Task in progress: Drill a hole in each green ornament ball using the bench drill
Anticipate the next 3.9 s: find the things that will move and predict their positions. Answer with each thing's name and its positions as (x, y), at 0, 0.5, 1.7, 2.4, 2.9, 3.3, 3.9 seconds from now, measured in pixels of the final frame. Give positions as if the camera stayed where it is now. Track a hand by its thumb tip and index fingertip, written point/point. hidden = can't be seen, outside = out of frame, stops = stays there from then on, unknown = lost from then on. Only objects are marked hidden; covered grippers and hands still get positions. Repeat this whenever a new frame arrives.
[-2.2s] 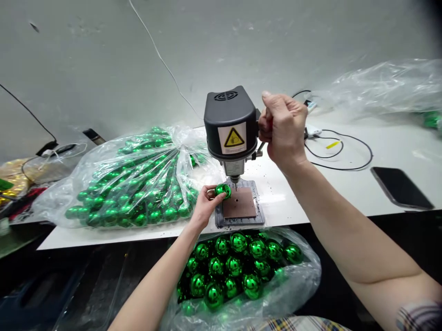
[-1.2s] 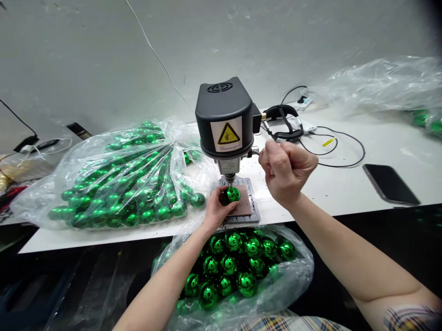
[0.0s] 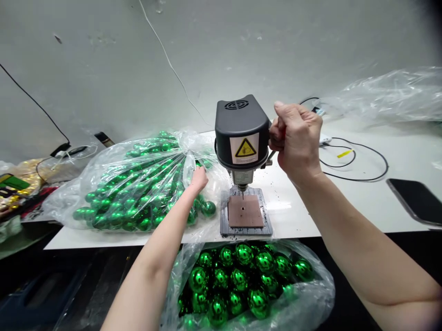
drill press feed lever: (274, 151) (273, 148) (278, 147) (275, 150) (280, 167) (278, 170) (277, 163)
green ornament ball: hidden (195, 161) (238, 201) (244, 205) stops
left hand: (206, 176)/(209, 173) (198, 161)/(193, 157) (242, 209)/(237, 192) (250, 211)/(242, 193) (250, 211)/(239, 199) stops
right hand: (274, 102)/(285, 131) (274, 102)/(284, 133) (282, 76)/(281, 117) (270, 94)/(282, 118) (292, 139)/(293, 175) (284, 172)/(297, 196) (286, 132)/(290, 165)

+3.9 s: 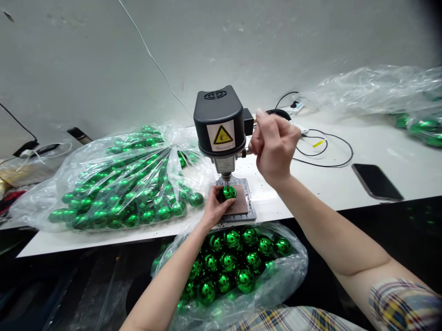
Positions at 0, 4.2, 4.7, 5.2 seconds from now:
green ornament ball: hidden (191, 219) (196, 216) (202, 205)
left hand: (235, 198)/(224, 189) (192, 216)/(195, 211) (193, 214)/(196, 208) (204, 204)/(207, 200)

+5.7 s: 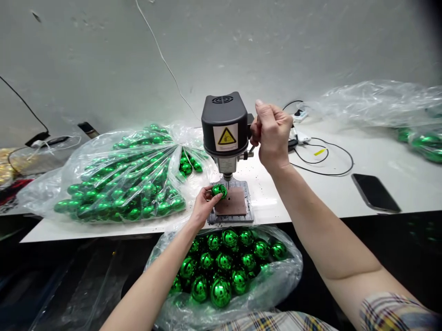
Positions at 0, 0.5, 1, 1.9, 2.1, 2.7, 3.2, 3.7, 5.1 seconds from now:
drill press feed lever: (253, 145) (254, 144) (251, 154) (252, 155) (252, 145) (251, 142) (252, 145) (254, 145) (254, 155)
green ornament ball: (219, 191) (230, 195) (230, 194) (230, 195) (224, 226) hidden hidden hidden hidden
green ornament ball: hidden hidden hidden hidden hidden (196, 165) (197, 180) (223, 192) (230, 194)
left hand: (223, 194)/(216, 187) (234, 201)/(227, 189) (234, 202)/(227, 190) (234, 200)/(226, 190) (227, 220)/(218, 212) (202, 169)/(202, 163) (197, 178)/(197, 172) (226, 198)/(224, 184) (236, 201)/(226, 190)
right hand: (264, 88)/(263, 126) (265, 81)/(262, 119) (257, 121)/(265, 152) (259, 135)/(266, 162) (254, 91)/(264, 124) (252, 98)/(264, 128) (255, 98)/(263, 128) (261, 89)/(264, 125) (259, 154)/(269, 176)

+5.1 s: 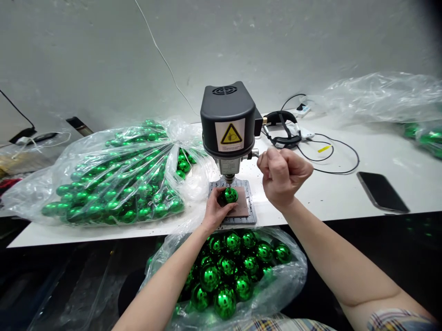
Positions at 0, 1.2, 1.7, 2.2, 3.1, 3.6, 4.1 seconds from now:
drill press feed lever: (260, 156) (257, 143) (258, 143) (259, 144) (258, 153) (259, 163) (258, 144)
green ornament ball: hidden hidden (197, 174) (220, 193) (230, 196) (231, 195) (225, 234)
left hand: (237, 203)/(227, 191) (194, 170)/(193, 171) (195, 167)/(196, 165) (221, 194)/(215, 186) (233, 203)/(226, 189) (233, 203)/(225, 189) (221, 215)/(214, 211)
right hand: (268, 155)/(278, 180) (259, 91)/(271, 120) (259, 88)/(271, 119) (262, 82)/(272, 115) (269, 115)/(276, 148) (260, 173)/(275, 193) (259, 83)/(271, 116)

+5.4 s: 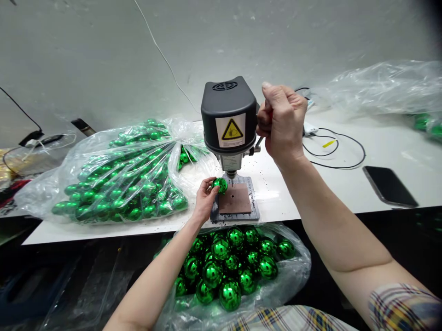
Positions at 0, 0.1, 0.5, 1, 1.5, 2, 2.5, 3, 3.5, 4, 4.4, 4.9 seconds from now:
drill press feed lever: (260, 139) (261, 139) (261, 139) (260, 141) (260, 147) (262, 156) (260, 146) (257, 137) (259, 134) (261, 139) stops
green ornament ball: (220, 186) (225, 188) (230, 189) (234, 192) (234, 192) (233, 192) (232, 193) hidden hidden hidden hidden hidden
green ornament ball: hidden hidden hidden hidden hidden hidden hidden hidden (185, 155) (216, 182) (229, 188) (233, 192)
left hand: (220, 185)/(215, 179) (225, 189)/(220, 181) (232, 195)/(227, 181) (238, 200)/(231, 185) (239, 199)/(230, 187) (239, 200)/(230, 188) (238, 200)/(227, 189) (189, 163)/(191, 161) (191, 157)/(185, 150) (216, 183)/(213, 174) (231, 195)/(226, 180) (238, 198)/(230, 185)
right hand: (268, 69)/(275, 110) (267, 70)/(275, 111) (272, 68)/(276, 113) (268, 75)/(277, 116) (269, 109)/(278, 141) (262, 165)/(279, 184) (272, 105)/(275, 140) (262, 85)/(273, 118) (263, 86)/(273, 118) (265, 84)/(274, 117) (267, 80)/(274, 117) (272, 79)/(276, 119)

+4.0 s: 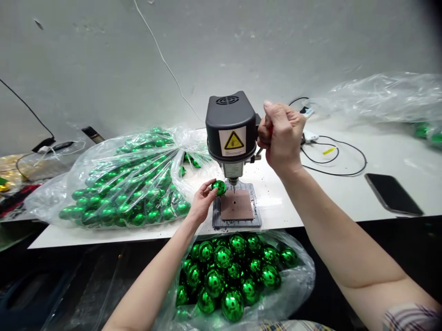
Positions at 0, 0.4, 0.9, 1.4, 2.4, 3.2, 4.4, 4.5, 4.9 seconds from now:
drill press feed lever: (261, 148) (262, 149) (261, 149) (262, 160) (260, 146) (257, 146) (262, 147) stops
green ornament ball: (219, 188) (231, 194) (235, 198) (236, 198) (223, 211) (213, 237) stops
green ornament ball: hidden hidden hidden hidden hidden (195, 167) (230, 195) (232, 195) (237, 199)
left hand: (218, 189)/(215, 180) (233, 201)/(228, 186) (240, 204)/(233, 192) (240, 204)/(233, 192) (229, 214)/(220, 205) (195, 164)/(196, 165) (231, 198)/(227, 187) (234, 200)/(228, 190) (243, 207)/(235, 192)
right hand: (263, 100)/(273, 128) (266, 96)/(273, 128) (270, 96)/(274, 130) (269, 156)/(280, 179) (263, 99)/(272, 127) (260, 99)/(270, 125) (267, 87)/(272, 123) (267, 87)/(272, 122) (267, 91)/(275, 127)

